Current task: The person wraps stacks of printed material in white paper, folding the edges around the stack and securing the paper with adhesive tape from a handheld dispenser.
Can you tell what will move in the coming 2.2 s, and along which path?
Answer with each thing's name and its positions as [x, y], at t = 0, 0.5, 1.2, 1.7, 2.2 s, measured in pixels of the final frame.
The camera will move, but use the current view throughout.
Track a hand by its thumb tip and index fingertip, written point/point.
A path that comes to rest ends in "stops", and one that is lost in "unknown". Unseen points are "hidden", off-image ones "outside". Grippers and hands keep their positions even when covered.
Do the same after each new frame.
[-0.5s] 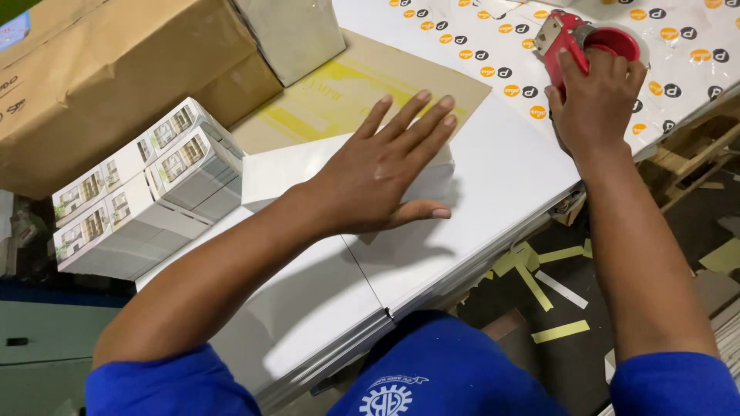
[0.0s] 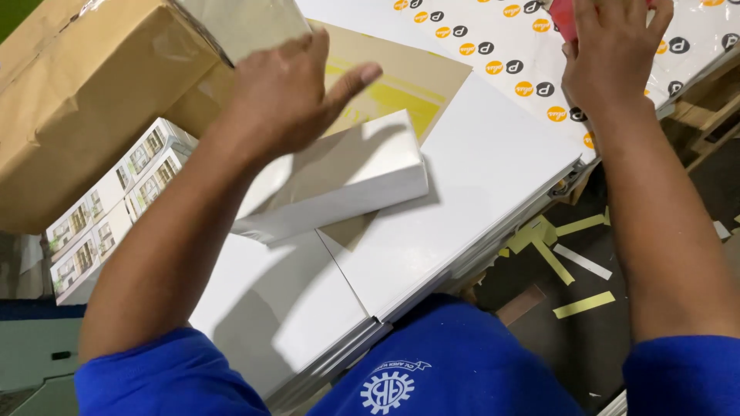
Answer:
red tape dispenser: [584, 12] outside outside outside outside
right hand: [577, 56]/[584, 4] [570, 43]/outside [611, 45]/outside [614, 40]/outside [595, 42]/outside

